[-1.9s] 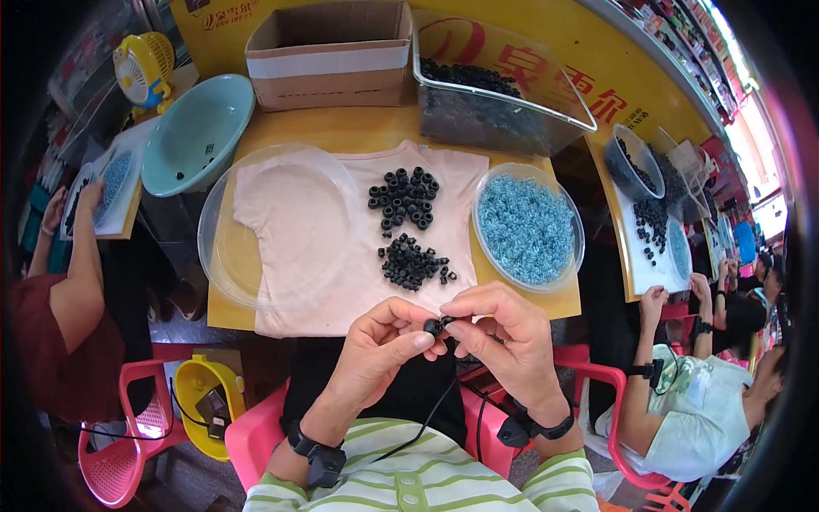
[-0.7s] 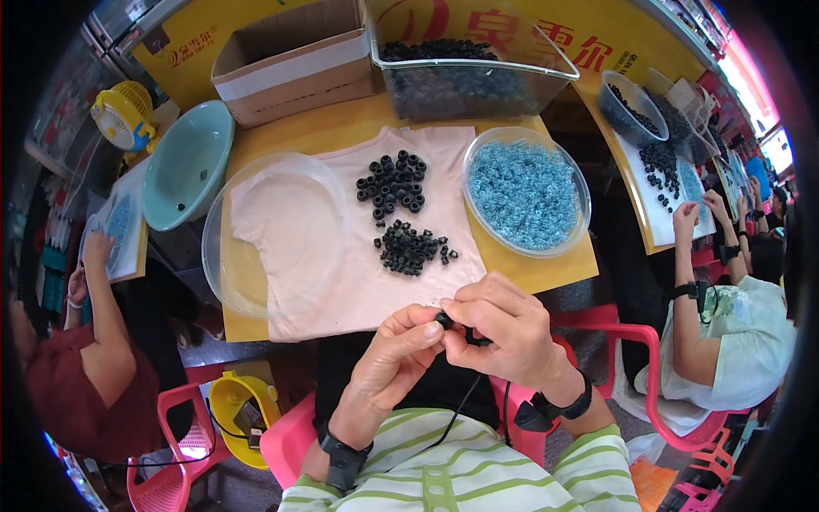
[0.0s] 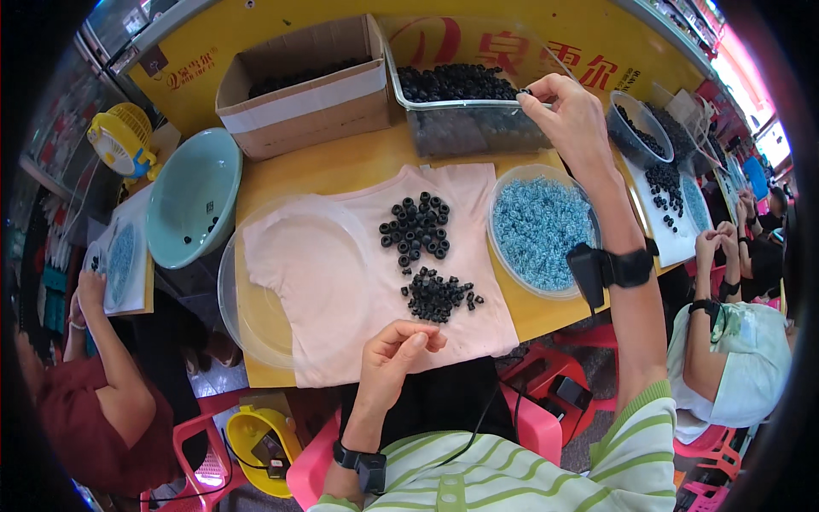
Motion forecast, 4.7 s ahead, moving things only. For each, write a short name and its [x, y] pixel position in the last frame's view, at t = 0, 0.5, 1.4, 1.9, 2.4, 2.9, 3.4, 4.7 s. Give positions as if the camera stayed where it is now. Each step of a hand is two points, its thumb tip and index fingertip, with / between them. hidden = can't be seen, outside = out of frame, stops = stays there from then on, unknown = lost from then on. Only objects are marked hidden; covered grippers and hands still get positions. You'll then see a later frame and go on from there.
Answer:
black round plastic cap: [415, 255] [410, 255] [443, 326] [442, 354] [449, 352] [431, 336] [421, 339] [419, 336]
left hand: [418, 334]/[432, 331] [413, 336]/[425, 335] [419, 337]/[437, 327] [436, 361]/[437, 348] [445, 361]/[442, 347] [428, 343]/[423, 333] [421, 344]/[414, 335] [418, 341]/[411, 333]
right hand: [526, 100]/[535, 96] [431, 261]/[431, 252] [452, 335]/[449, 314] [469, 358]/[471, 351] [474, 357]/[479, 350] [477, 322]/[482, 319] [542, 275]/[546, 270] [538, 240]/[536, 233]

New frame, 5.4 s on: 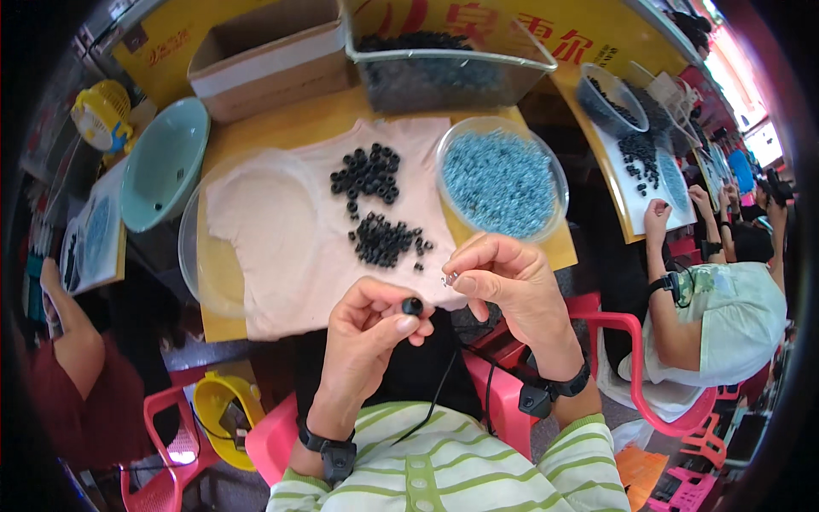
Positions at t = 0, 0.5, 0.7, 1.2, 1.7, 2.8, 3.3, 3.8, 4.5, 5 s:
black round plastic cap: [412, 306] [412, 312] [405, 317] [382, 306] [380, 299] [416, 309] [409, 293] hidden hidden hidden
small black plastic plug: [418, 266] [418, 266] [418, 266] [418, 266] [420, 269] [420, 302] hidden hidden hidden hidden
small translucent blue insert: [450, 278] [420, 305] [412, 311] [384, 306] [384, 299] hidden hidden hidden hidden hidden
black round plastic cap: [352, 206] [352, 206] [352, 206] [352, 206] [352, 206] [352, 206] [352, 206] [352, 206] [354, 197] [412, 283]
left hand: [409, 319]/[400, 298] [408, 326]/[397, 307] [401, 329]/[393, 312] [380, 311]/[376, 300] [378, 306]/[375, 294] [409, 319]/[404, 312] [404, 301]/[400, 295] [334, 227]/[332, 216] [356, 205]/[350, 192] [417, 294]/[409, 274]
right hand: [460, 277]/[448, 266] [432, 310]/[422, 296] [424, 320]/[414, 300] [434, 271]/[433, 260] [436, 277]/[427, 265] [435, 321]/[429, 294] [420, 296]/[415, 283] [475, 44]/[488, 40] [503, 211]/[507, 202] [501, 210]/[503, 201]

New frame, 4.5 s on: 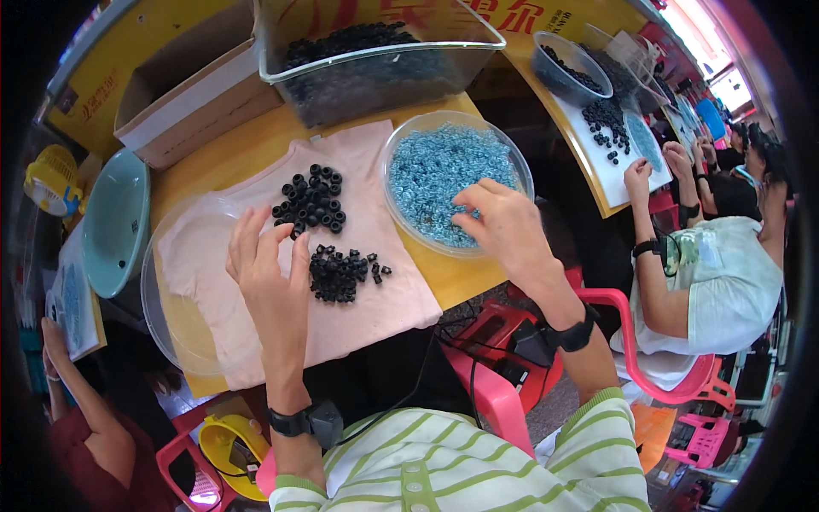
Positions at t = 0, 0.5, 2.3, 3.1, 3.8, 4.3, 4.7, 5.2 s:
black round plastic cap: [297, 234] [373, 317] [404, 309] [386, 312] [376, 322] [363, 332] [382, 337] [368, 326]
small translucent blue insert: hidden hidden hidden [400, 299] [376, 323] [381, 335] [384, 338] [370, 326]
left hand: [300, 243]/[291, 231] [381, 327]/[368, 308] [407, 317]/[402, 298] [393, 322]/[384, 301] [371, 332]/[370, 315] [353, 342]/[357, 317] [375, 346]/[374, 325] [361, 334]/[361, 316]
right hand: [461, 217]/[465, 207] [459, 216]/[460, 205] [458, 218]/[459, 206] [412, 293]/[402, 274] [392, 324]/[384, 314] [395, 335]/[394, 327] [396, 340]/[399, 334] [403, 287]/[399, 273]

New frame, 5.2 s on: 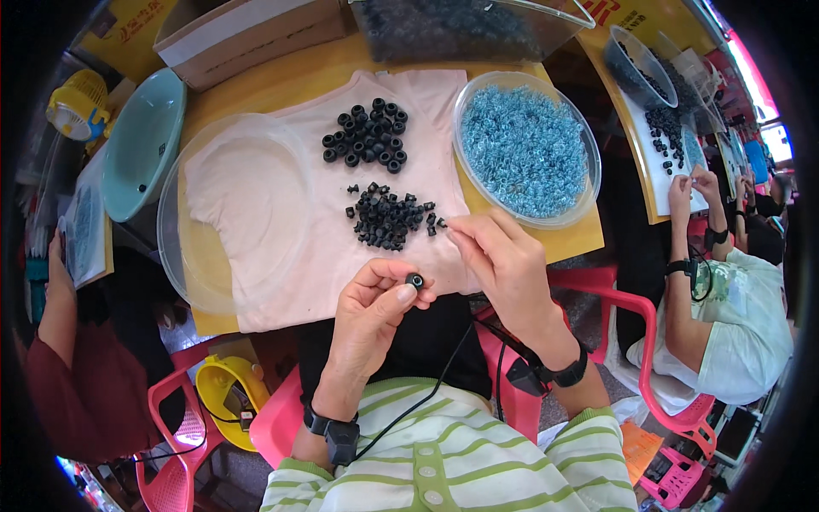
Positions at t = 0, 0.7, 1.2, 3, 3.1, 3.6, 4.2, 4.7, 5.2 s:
black round plastic cap: [415, 280] [413, 285] [430, 302] [427, 301] [429, 302] [429, 293] [435, 292] outside hidden
small black plastic plug: [442, 223] [445, 253] [438, 298] hidden hidden hidden hidden hidden hidden
left hand: [406, 287]/[408, 268] [403, 296]/[407, 274] [424, 317]/[423, 293] [412, 308]/[420, 292] [412, 309]/[422, 295] [415, 304]/[417, 287] [427, 300]/[429, 295] [354, 206]/[353, 191] [401, 179]/[395, 162]
right hand: [460, 244]/[460, 227] [456, 258]/[453, 244] [451, 302]/[444, 286] [435, 303]/[439, 288] [437, 305]/[441, 291] [448, 305]/[441, 270] [449, 308]/[442, 274] outside [514, 69]/[521, 60]

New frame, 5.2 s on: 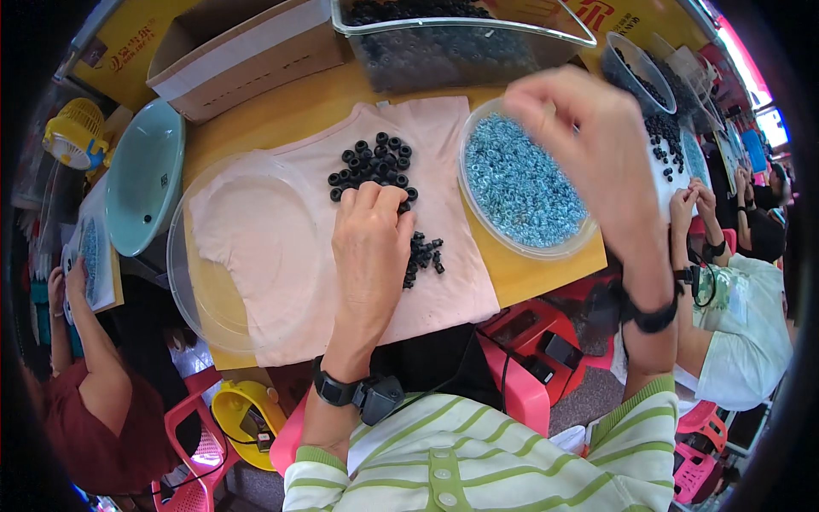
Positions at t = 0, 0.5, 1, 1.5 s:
black round plastic cap: hidden [403, 237] [404, 300] hidden
left hand: [406, 214]/[400, 198] [405, 245]/[409, 225] [408, 308]/[405, 291] [430, 307]/[429, 285]
right hand: [518, 109]/[525, 96] [521, 214]/[526, 206] [532, 202]/[533, 195] [471, 282]/[460, 265]

